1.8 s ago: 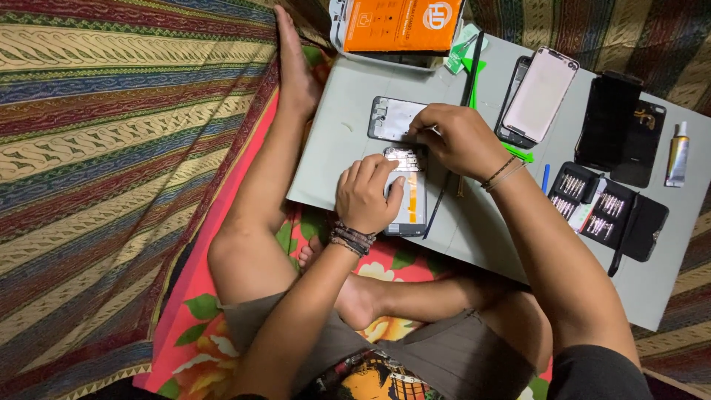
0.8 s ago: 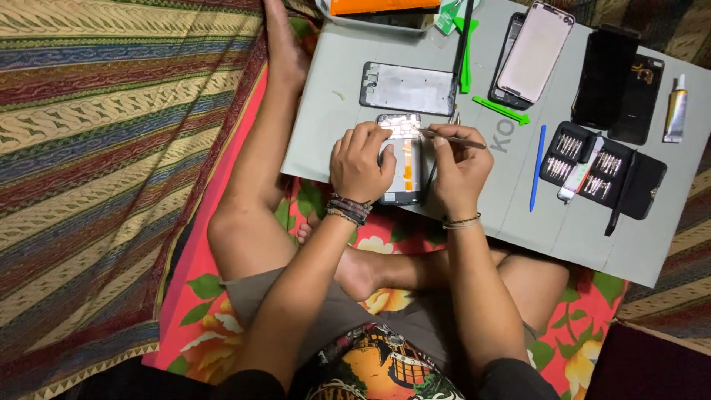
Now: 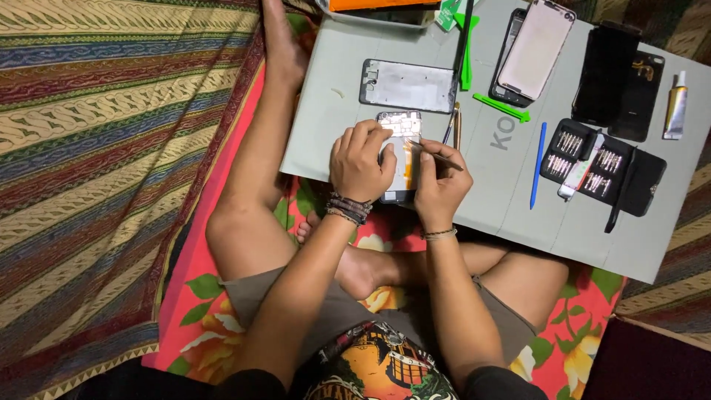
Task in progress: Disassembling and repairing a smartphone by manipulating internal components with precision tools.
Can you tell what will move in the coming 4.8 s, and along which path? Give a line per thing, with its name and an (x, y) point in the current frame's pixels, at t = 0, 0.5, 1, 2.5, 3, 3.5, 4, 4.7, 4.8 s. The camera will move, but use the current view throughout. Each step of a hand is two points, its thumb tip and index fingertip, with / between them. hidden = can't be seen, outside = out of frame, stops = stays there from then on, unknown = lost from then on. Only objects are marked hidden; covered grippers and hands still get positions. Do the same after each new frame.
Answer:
metal tweezers: (437, 156) (436, 154) (436, 154) (425, 158) (426, 157) (426, 158) (499, 162) (513, 119) (516, 117)
right hand: (426, 154)/(424, 150) (425, 152)/(424, 150) (425, 154)/(423, 150) (422, 156)/(418, 153) (421, 155)/(418, 152) (421, 155)/(417, 152) (482, 148)/(490, 144) (480, 151)/(481, 119) (477, 155)/(480, 121)

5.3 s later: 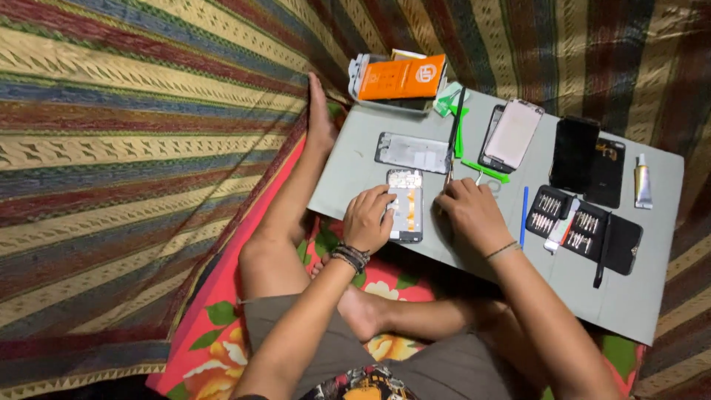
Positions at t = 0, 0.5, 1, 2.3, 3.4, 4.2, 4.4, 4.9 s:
gold precision screwdriver: (447, 187) (434, 198) (429, 176) (415, 182) (404, 176) stops
left hand: (391, 209)/(395, 196) (398, 211)/(397, 187) (404, 214)/(400, 185) (406, 212)/(399, 185) (396, 215)/(397, 188) stops
right hand: (442, 214)/(444, 208) (436, 194)/(429, 189) (433, 176)/(443, 159) (416, 183)/(413, 168) (410, 178)/(421, 174) (413, 175)/(418, 173) (415, 179)/(420, 176) (412, 182)/(419, 176)

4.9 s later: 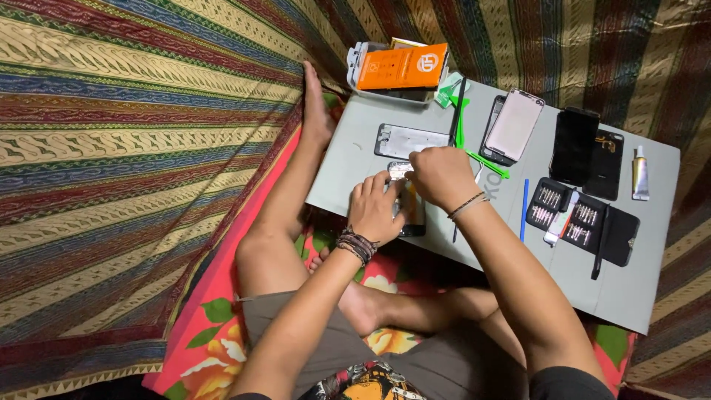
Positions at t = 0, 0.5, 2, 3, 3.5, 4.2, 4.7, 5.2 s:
gold precision screwdriver: (407, 174) (425, 163) (433, 190) (406, 184) (407, 185) (393, 178) stops
left hand: (401, 211)/(402, 184) (399, 206)/(402, 179) (401, 200)/(389, 179) (398, 205)/(387, 185) (397, 206)/(386, 186) stops
right hand: (416, 175)/(423, 169) (437, 164)/(446, 169) (431, 193)/(443, 201) (415, 187)/(411, 185) (417, 188)/(412, 185) (411, 174)/(410, 181) (401, 175)/(396, 167) (408, 178)/(407, 175)

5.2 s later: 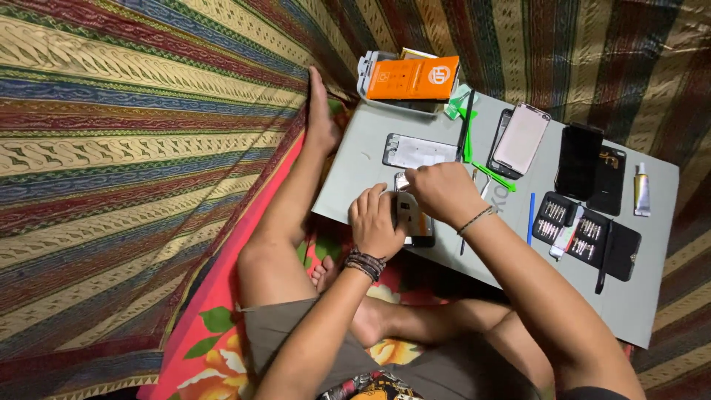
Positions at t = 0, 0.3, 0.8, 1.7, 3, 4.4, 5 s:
metal tweezers: (485, 187) (485, 187) (485, 187) (485, 187) (491, 188) (479, 178) (455, 165)
gold precision screwdriver: (405, 186) (416, 193) (458, 198) (438, 198) stops
right hand: (419, 184)/(418, 180) (428, 193)/(432, 189) (458, 208)/(460, 202) (469, 206)/(477, 202) (489, 207)/(485, 207) (471, 170)/(481, 174) (454, 166)/(449, 156)

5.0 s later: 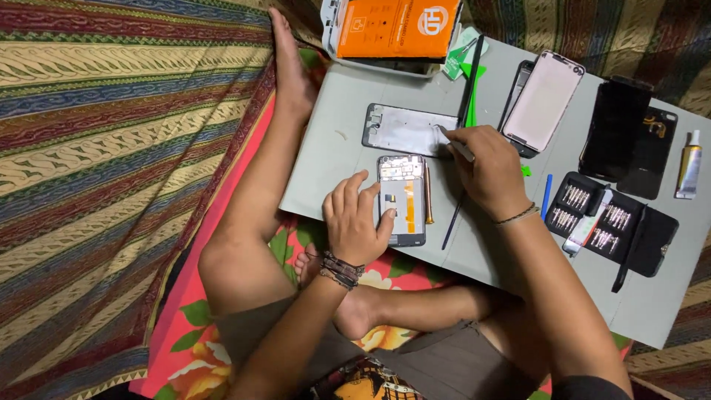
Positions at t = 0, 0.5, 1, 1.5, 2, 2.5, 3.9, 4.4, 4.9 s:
metal tweezers: (455, 144) (452, 145) (449, 141) (443, 141) (472, 144) (450, 177) (438, 177) stops
right hand: (454, 144)/(448, 133) (451, 141)/(446, 131) (462, 138)/(446, 133) (456, 133)/(451, 141) (454, 151)/(450, 140) (433, 175)/(434, 168) stops

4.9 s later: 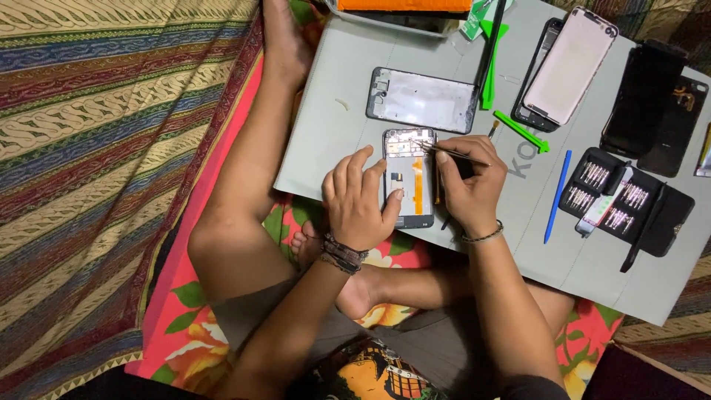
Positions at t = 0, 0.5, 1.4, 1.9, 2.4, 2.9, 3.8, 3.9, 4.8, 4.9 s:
metal tweezers: (450, 152) (451, 153) (539, 192) (510, 170) (514, 163) (514, 163) hidden hidden hidden hidden
gold precision screwdriver: (437, 187) (437, 187) (437, 187) (437, 187) (451, 165) (460, 187) (464, 159) stops
left hand: (401, 188)/(385, 161) (403, 188)/(386, 161) (404, 190)/(388, 163) (404, 187)/(386, 159) (417, 210)/(387, 152) (420, 214)/(387, 150) (424, 221)/(389, 148) stops
right hand: (442, 150)/(442, 144) (441, 149)/(441, 144) (517, 171)/(516, 170) (492, 181)/(515, 165) (445, 171)/(451, 153) (459, 168)/(447, 151) (472, 132)/(460, 130) stops

